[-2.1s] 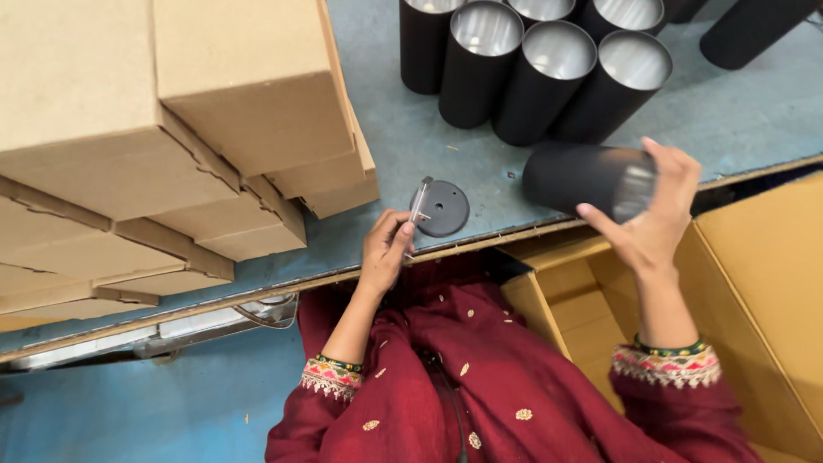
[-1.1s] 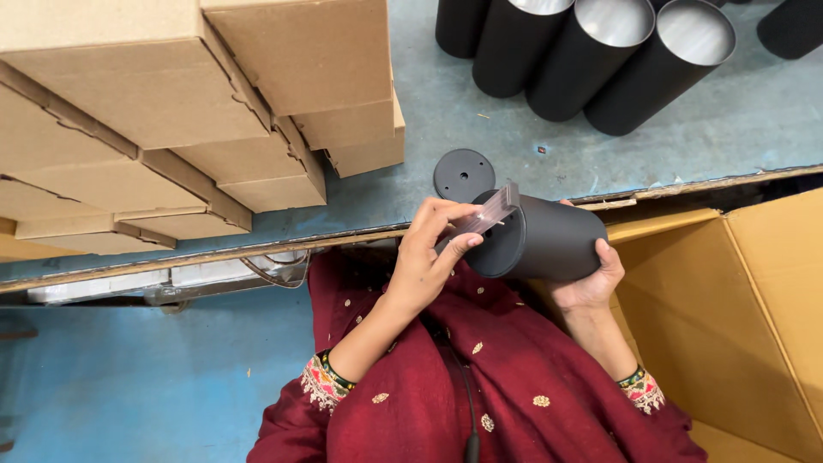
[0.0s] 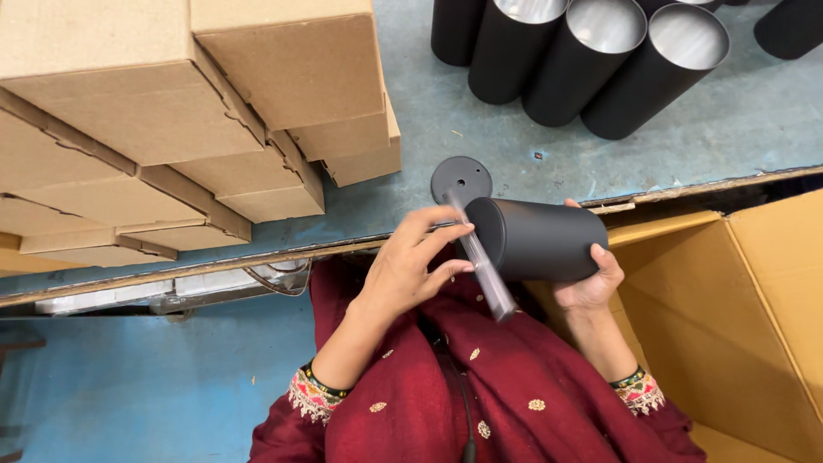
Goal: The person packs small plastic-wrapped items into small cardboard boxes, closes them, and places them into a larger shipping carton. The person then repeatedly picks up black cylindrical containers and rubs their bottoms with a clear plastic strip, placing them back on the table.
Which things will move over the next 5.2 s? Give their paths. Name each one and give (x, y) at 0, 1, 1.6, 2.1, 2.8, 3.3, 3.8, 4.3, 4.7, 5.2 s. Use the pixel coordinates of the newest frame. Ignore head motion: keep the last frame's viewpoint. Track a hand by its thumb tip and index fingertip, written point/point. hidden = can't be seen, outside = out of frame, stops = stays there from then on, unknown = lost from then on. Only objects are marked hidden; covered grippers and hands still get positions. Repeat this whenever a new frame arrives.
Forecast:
clear plastic strip with pins: (478, 255) (460, 228) (440, 245) (466, 146) (410, 210) (428, 217) (447, 201) (437, 216) (452, 211) (477, 219)
black cylindrical container: (540, 240) (526, 244) (556, 272) (670, 274) (819, 92) outside outside outside stops
black cylindrical container: (656, 71) (656, 71) (656, 71) (656, 71) (656, 71) (656, 71) (656, 71) (671, 103) (627, 197) (546, 224)
black round end cap: (484, 238) (463, 246) (446, 239) (466, 182) (461, 174) stops
black round end cap: hidden hidden hidden hidden hidden hidden hidden hidden (594, 164) (512, 220)
left hand: (468, 267)/(465, 226) (460, 245)/(449, 232) (438, 223)/(457, 222) (469, 156)/(452, 146) (407, 189)/(420, 192) (428, 202)/(435, 200) (451, 191)/(454, 190) (439, 200)/(444, 201) (456, 199)/(455, 185) (468, 229)/(473, 206)
right hand: (596, 248)/(571, 203) (588, 260)/(580, 198) (594, 318)/(637, 236) (639, 315)/(699, 247) (668, 150)/(753, 138) (774, 32)/outside unknown

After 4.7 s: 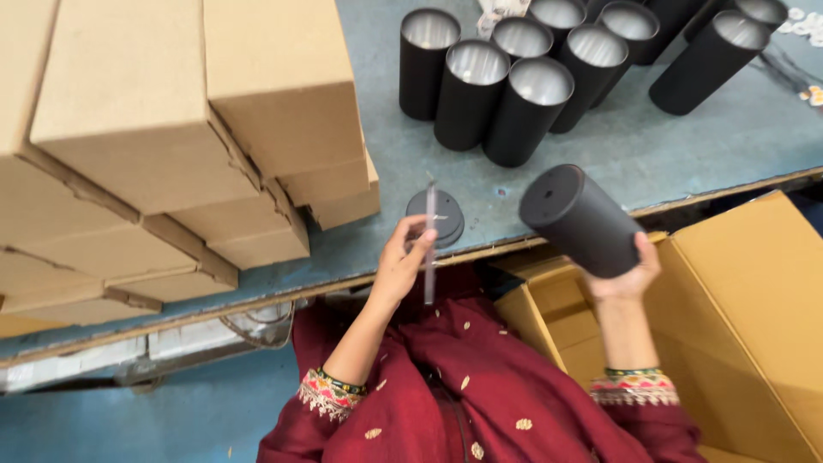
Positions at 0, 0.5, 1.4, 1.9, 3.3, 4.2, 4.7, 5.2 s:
clear plastic strip with pins: (430, 244) (452, 244) (454, 263) (455, 266) (460, 272) (441, 184) (403, 235) (384, 241)
black cylindrical container: (583, 221) (516, 251) (511, 266) (509, 269) (508, 266) (583, 217) (654, 188) (656, 151)
black round end cap: (550, 195) (485, 250) (478, 266) (474, 268) (461, 266) (438, 210) stops
left hand: (432, 232)/(430, 220) (445, 254)/(447, 232) (444, 279)/(460, 274) (443, 287)/(465, 278) (451, 299)/(452, 261) (444, 192)/(429, 183) (401, 210)/(413, 214) (383, 227)/(390, 225)
right hand: (641, 235)/(614, 209) (570, 246)/(536, 228) (564, 258)/(524, 235) (557, 257)/(517, 235) (559, 261)/(525, 232) (595, 239)/(635, 186) (648, 204)/(703, 147) (620, 164)/(669, 155)

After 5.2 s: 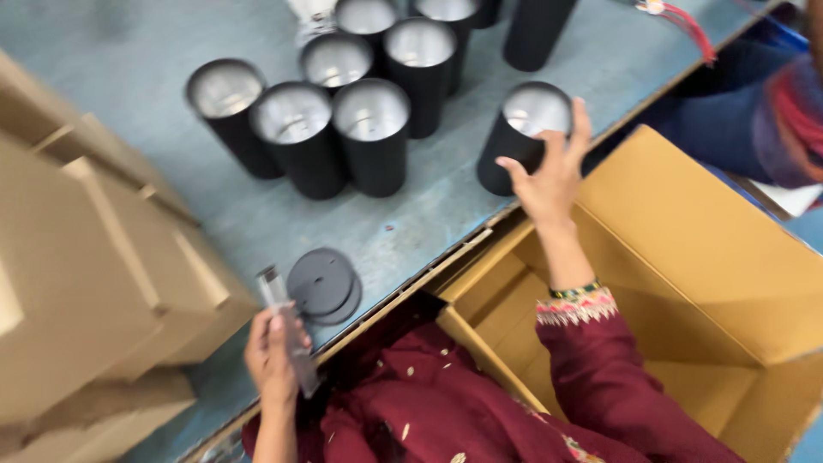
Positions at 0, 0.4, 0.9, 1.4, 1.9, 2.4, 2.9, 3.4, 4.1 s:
clear plastic strip with pins: (288, 332) (297, 333) (315, 321) (315, 321) (319, 311) (328, 328) (339, 330) (341, 336) (348, 339)
black cylindrical container: (523, 138) (524, 48) (507, 53) stops
black cylindrical container: (373, 136) (373, 136) (373, 136) (391, 166) (432, 238) (430, 274) (426, 285) (424, 288) (423, 293)
black round end cap: hidden hidden hidden hidden (393, 227) (389, 285) (372, 319) (371, 325) (369, 331)
left hand: (278, 320)/(289, 308) (293, 323)/(296, 313) (314, 306)/(316, 299) (316, 307)/(319, 301) (317, 317)/(309, 292) (343, 347)/(319, 317) (355, 357)/(330, 325) (354, 363)/(329, 330) (356, 367)/(332, 332)
right hand: (497, 158)/(538, 136) (499, 62)/(543, 30) (417, 25)/outside (391, 192)/(400, 112) (490, 237)/(456, 214) (482, 260)/(444, 242) (474, 272)/(432, 240) (471, 274)/(428, 241) (469, 279)/(425, 244)

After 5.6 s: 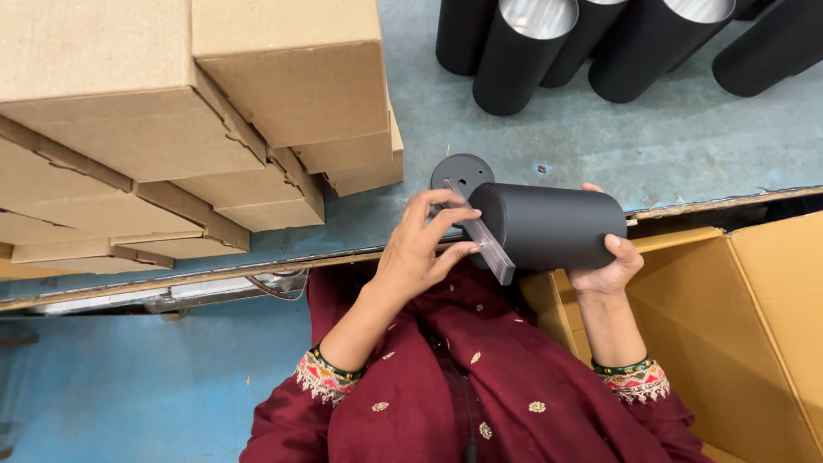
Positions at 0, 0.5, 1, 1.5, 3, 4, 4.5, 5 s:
clear plastic strip with pins: (478, 234) (450, 211) (463, 155) (411, 210) (419, 222) (500, 202) (507, 215) (516, 228)
black cylindrical container: (548, 228) (526, 223) (634, 220) (683, 171) (772, 57) stops
black cylindrical container: (657, 45) (657, 45) (657, 45) (657, 45) (647, 42) (576, 219) (574, 234) (568, 235)
black round end cap: (484, 224) (441, 199) (467, 186) (460, 184) stops
black round end cap: hidden hidden hidden hidden hidden (538, 203) (520, 224) (528, 226)
left hand: (475, 247)/(471, 213) (441, 193)/(458, 192) (468, 167)/(447, 158) (414, 196)/(422, 200) (423, 213)/(423, 208) (502, 220)/(498, 183) (511, 230)/(503, 197) (492, 239)/(520, 206)
right hand: (612, 238)/(589, 187) (554, 271)/(581, 197) (633, 252)/(697, 180) (664, 174)/(737, 115) (617, 2)/outside (644, 237)/(616, 184) (635, 247)/(618, 193) (629, 242)/(601, 195)

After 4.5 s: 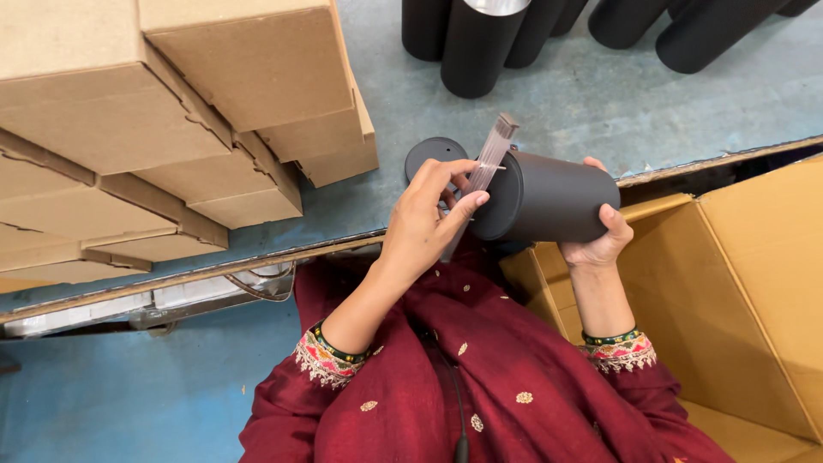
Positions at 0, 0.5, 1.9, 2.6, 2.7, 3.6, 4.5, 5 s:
clear plastic strip with pins: (480, 184) (489, 195) (471, 215) (471, 134) (441, 140) (437, 139) (411, 181) (428, 176)
black cylindrical container: (547, 198) (541, 200) (532, 202) (542, 159) (528, 147) (645, 132) (702, 33) (702, 33)
black cylindrical container: (624, 21) (624, 21) (624, 21) (624, 21) (624, 21) (624, 21) outside outside
black round end cap: (495, 195) (503, 197) (494, 204) (467, 159) (441, 153) (427, 151) stops
left hand: (485, 197)/(475, 166) (467, 209)/(491, 172) (477, 197)/(471, 141) (455, 170)/(451, 155) (438, 146)/(447, 147) (427, 159)/(426, 155) (405, 198)/(405, 196) (420, 195)/(417, 191)
right hand: (607, 209)/(589, 160) (601, 205)/(573, 163) (590, 199)/(558, 162) (595, 175)/(597, 116) (565, 177)/(599, 99) (636, 142)/(691, 87) outside unknown

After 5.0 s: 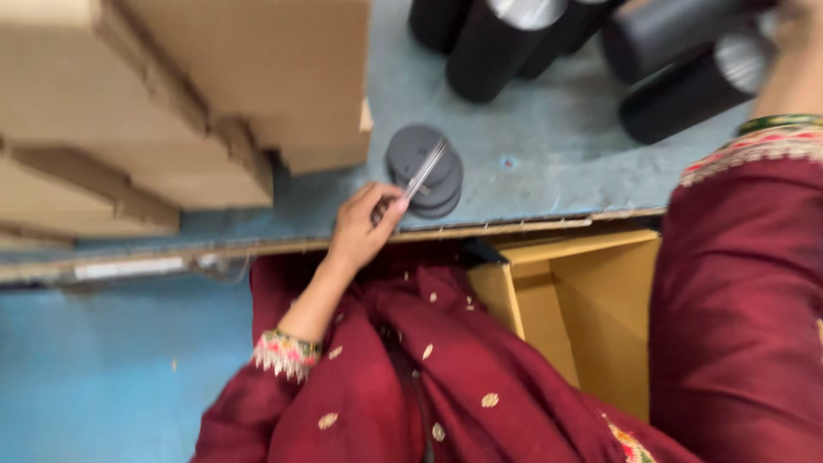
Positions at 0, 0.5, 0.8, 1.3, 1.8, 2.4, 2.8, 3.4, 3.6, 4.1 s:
clear plastic strip with pins: (414, 184) (415, 183) (418, 187) (437, 192) (484, 204) (469, 209) (478, 218) (478, 244) (488, 244) (488, 255)
black cylindrical container: (654, 36) (663, 46) (593, 143) (566, 186) (532, 205) (531, 212) (525, 213) (525, 215) (531, 217) (515, 212)
black round end cap: hidden (592, 66) (523, 164) (512, 178) (493, 200) (488, 214) (489, 219) (492, 224) (502, 226) (471, 218)
left hand: (403, 203)/(400, 198) (407, 202)/(403, 195) (407, 206)/(404, 199) (437, 214)/(435, 195) (477, 236)/(471, 203) (477, 230)/(459, 197) (446, 235)/(474, 202) (479, 227)/(469, 169) (474, 248)/(499, 199) (479, 259)/(483, 211)

